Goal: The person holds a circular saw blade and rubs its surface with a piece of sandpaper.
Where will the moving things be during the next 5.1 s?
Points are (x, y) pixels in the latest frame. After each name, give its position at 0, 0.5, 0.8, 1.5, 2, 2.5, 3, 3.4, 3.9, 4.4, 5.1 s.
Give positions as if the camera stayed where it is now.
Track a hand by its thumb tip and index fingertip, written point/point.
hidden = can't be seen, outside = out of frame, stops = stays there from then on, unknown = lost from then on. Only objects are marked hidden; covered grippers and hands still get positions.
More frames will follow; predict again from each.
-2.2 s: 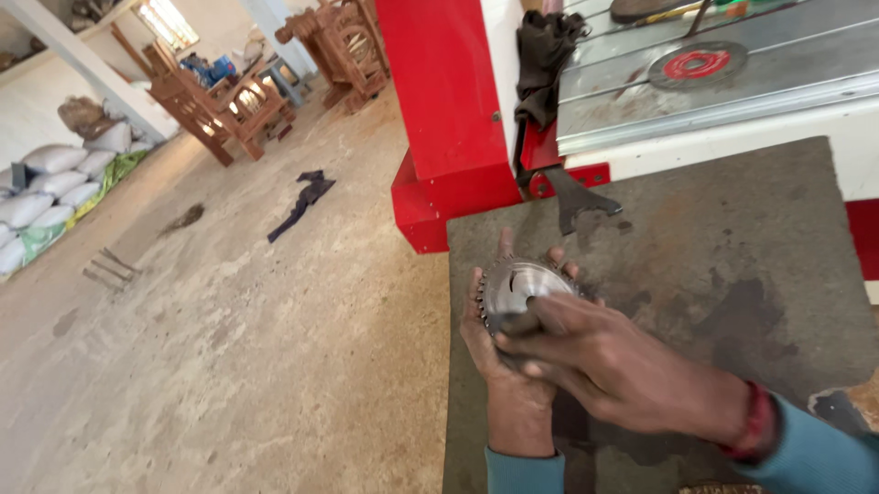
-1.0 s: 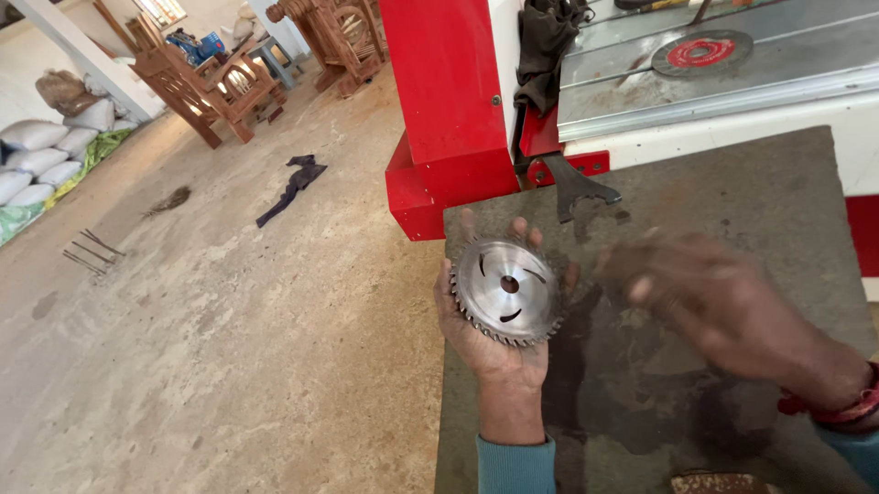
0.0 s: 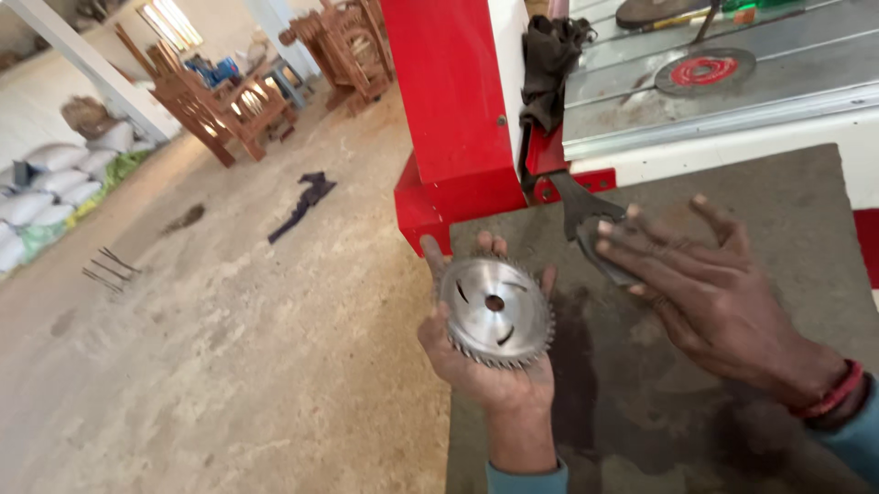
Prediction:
silver circular saw blade: (494, 309) (497, 303) (507, 316) (560, 285) (603, 275) (649, 255) (644, 258) (614, 279) (605, 287) (615, 276) (617, 270)
dark grey piece of sandpaper: (604, 251) (567, 272) (596, 256) (629, 359) (675, 330) (713, 311) (703, 313) (689, 328) (680, 330) (729, 231) (658, 252)
left hand: (429, 303)/(431, 233) (443, 298)/(436, 232) (444, 317)/(447, 238) (507, 291)/(503, 223) (544, 279)/(538, 257) (575, 251)/(600, 241) (587, 249)/(595, 233) (497, 259)/(589, 209) (521, 251)/(592, 207) (549, 253)/(580, 205) (613, 271)/(592, 196)
right hand: (636, 290)/(604, 244) (620, 332)/(578, 286) (614, 296)/(584, 256) (622, 314)/(616, 315) (680, 281)/(651, 284) (720, 264)/(691, 264) (711, 266)/(683, 267) (682, 289)/(658, 299) (668, 284)/(656, 288) (737, 234)/(761, 216) (678, 255)/(657, 251)

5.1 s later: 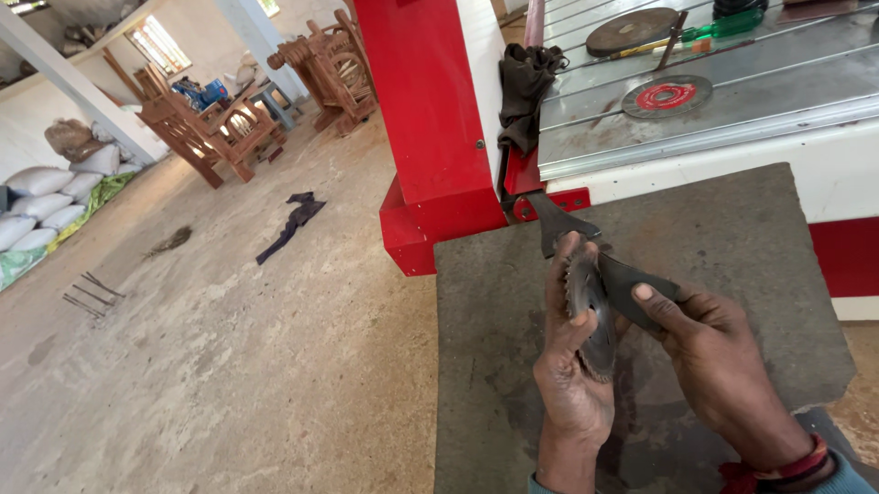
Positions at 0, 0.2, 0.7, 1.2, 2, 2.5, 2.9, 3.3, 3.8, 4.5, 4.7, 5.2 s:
silver circular saw blade: (589, 313) (588, 316) (587, 300) (548, 313) (555, 323) (561, 327) (558, 324) (531, 332) (569, 315) (574, 311) (570, 302) (557, 323)
dark grey piece of sandpaper: (630, 291) (626, 278) (567, 290) (534, 355) (532, 363) (556, 279) (544, 300) (528, 327) (515, 318) (529, 315) (529, 307) (539, 295)
left hand: (584, 316)/(564, 240) (552, 307)/(564, 241) (527, 297)/(552, 246) (494, 289)/(516, 239) (493, 295)/(519, 244) (498, 300)/(529, 254) (495, 298)/(525, 249) (473, 307)/(498, 258) (494, 307)/(535, 250) (503, 294)/(539, 241) (505, 296)/(539, 241) (504, 300)/(543, 248)
right hand: (649, 294)/(629, 289) (632, 302)/(621, 270) (594, 346)/(567, 322) (577, 378)/(546, 361) (568, 391)/(533, 370) (579, 371)/(534, 331) (570, 403)/(535, 384) (570, 346)/(542, 317) (544, 368)/(523, 333) (554, 377)/(526, 342) (548, 356)/(534, 324) (561, 355)/(542, 321)

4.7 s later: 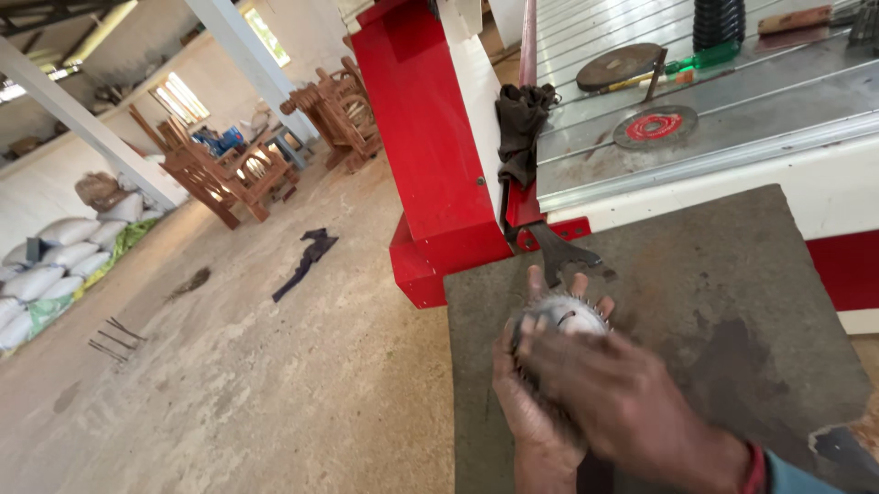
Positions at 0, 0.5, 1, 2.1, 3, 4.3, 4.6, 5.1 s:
silver circular saw blade: (566, 327) (555, 348) (551, 357) (533, 346) (558, 332) (542, 357) stops
dark grey piece of sandpaper: (526, 333) (536, 320) (543, 286) (530, 307) (515, 336) (530, 284) (524, 299) (530, 299)
left hand: (502, 323)/(533, 268) (501, 328)/(537, 274) (500, 327)/(539, 284) (484, 329)/(511, 272) (486, 330)/(516, 275) stops
right hand: (549, 382)/(532, 350) (562, 380)/(540, 347) (560, 332)/(540, 300) (558, 357)/(528, 331) (539, 392)/(513, 370) (551, 332)/(529, 302) (556, 343)/(528, 321) (547, 343)/(528, 325)

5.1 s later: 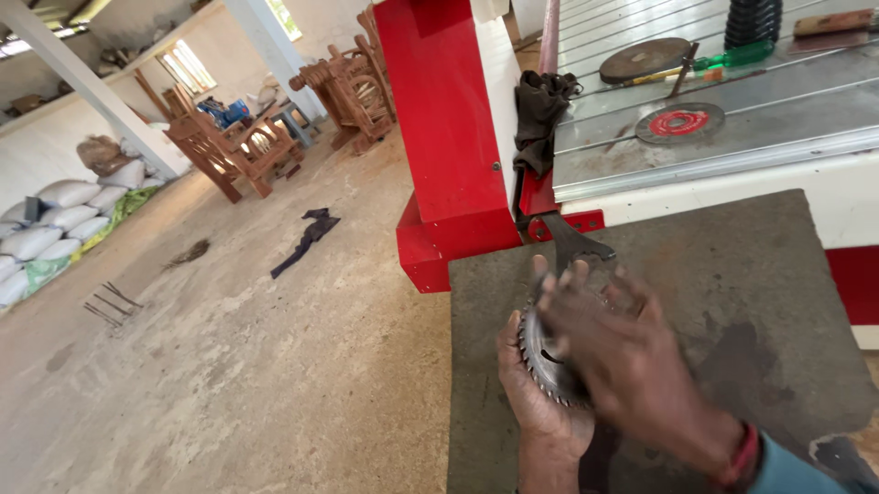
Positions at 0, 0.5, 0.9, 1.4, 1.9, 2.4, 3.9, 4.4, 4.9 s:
silver circular saw blade: (555, 351) (570, 331) (546, 340) (553, 338) stops
dark grey piece of sandpaper: (547, 288) (541, 314) (540, 290) (638, 293) (619, 312) (619, 323) (628, 320) (613, 339) (611, 338)
left hand: (505, 315)/(539, 262) (508, 315)/(545, 261) (495, 310)/(527, 255) (481, 310)/(521, 258) (481, 311)/(522, 256) (482, 314)/(524, 262) (491, 309)/(535, 258) stops
right hand: (561, 333)/(543, 313) (560, 363)/(544, 337) (560, 346)/(538, 310) (686, 281)/(660, 281) (647, 315)/(637, 301) (625, 335)/(630, 301) (631, 328)/(630, 299) (611, 352)/(618, 331) (617, 345)/(616, 330)

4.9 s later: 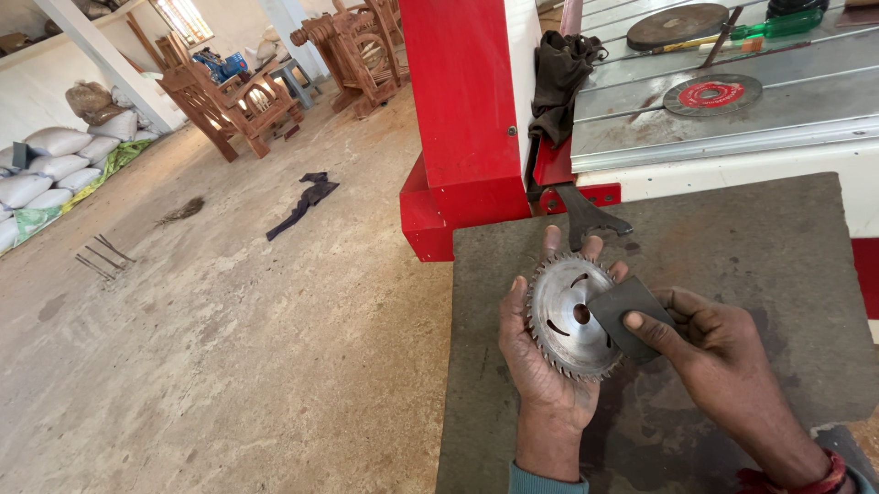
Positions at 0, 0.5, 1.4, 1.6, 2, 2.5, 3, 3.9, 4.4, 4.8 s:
silver circular saw blade: (578, 316) (580, 315) (587, 323) (591, 294) (581, 326) (562, 323) (561, 326) (565, 301) (562, 304) (554, 324)
dark grey piece of sandpaper: (629, 317) (630, 314) (585, 265) (559, 293) (563, 269) (549, 281) (550, 295) (529, 308) (530, 309) (540, 282)
left hand: (514, 283)/(554, 235) (517, 283)/(556, 235) (540, 276)/(574, 229) (529, 274)/(572, 226) (531, 282)/(572, 236) (511, 281)/(555, 231) (516, 285)/(553, 238) (512, 284)/(548, 236) (506, 288)/(547, 233) (514, 281)/(552, 232)
right hand: (636, 323)/(635, 309) (626, 328)/(634, 312) (598, 294)/(590, 258) (584, 316)/(568, 282) (587, 315)/(568, 288) (582, 318)/(558, 294) (569, 332)/(546, 300) (566, 324)/(543, 292) (564, 321)/(542, 301) (569, 321)/(548, 302)

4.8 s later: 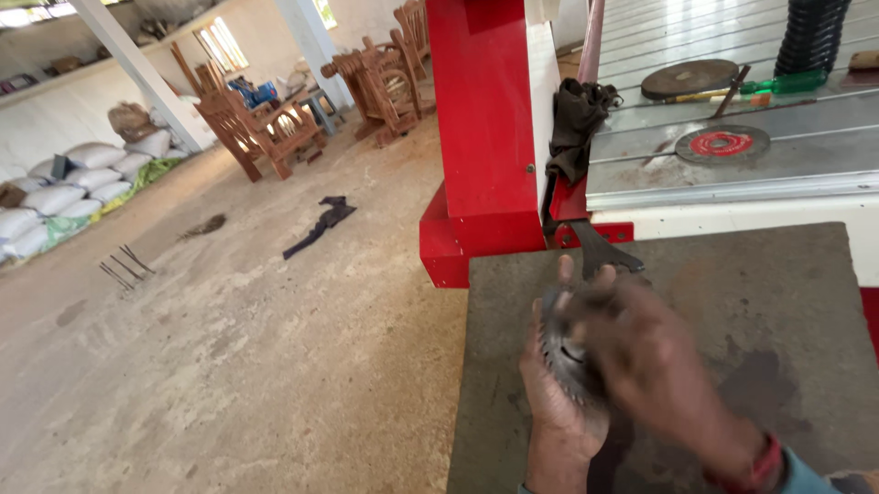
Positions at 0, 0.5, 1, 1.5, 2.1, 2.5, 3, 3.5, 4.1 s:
silver circular saw blade: (570, 351) (573, 330) (577, 327) (565, 336) (564, 358) (564, 341) (559, 346) (556, 347) (573, 343)
dark grey piece of sandpaper: (558, 309) (551, 371) (536, 365) (571, 303) (559, 313) (560, 291) (554, 310) (548, 307) (619, 278)
left hand: (533, 306)/(570, 262) (508, 301)/(547, 252) (513, 310)/(552, 261) (506, 311)/(545, 260) (509, 317)/(543, 266) (504, 314)/(535, 265) (500, 312)/(533, 259) (499, 313)/(533, 261) (511, 308)/(549, 257)
right hand: (585, 349)/(565, 330) (583, 387)/(555, 368) (566, 391)/(543, 370) (581, 342)/(569, 322) (580, 342)/(567, 323) (584, 316)/(567, 293) (584, 347)/(559, 317) (570, 346)/(552, 330) (616, 313)/(600, 285)

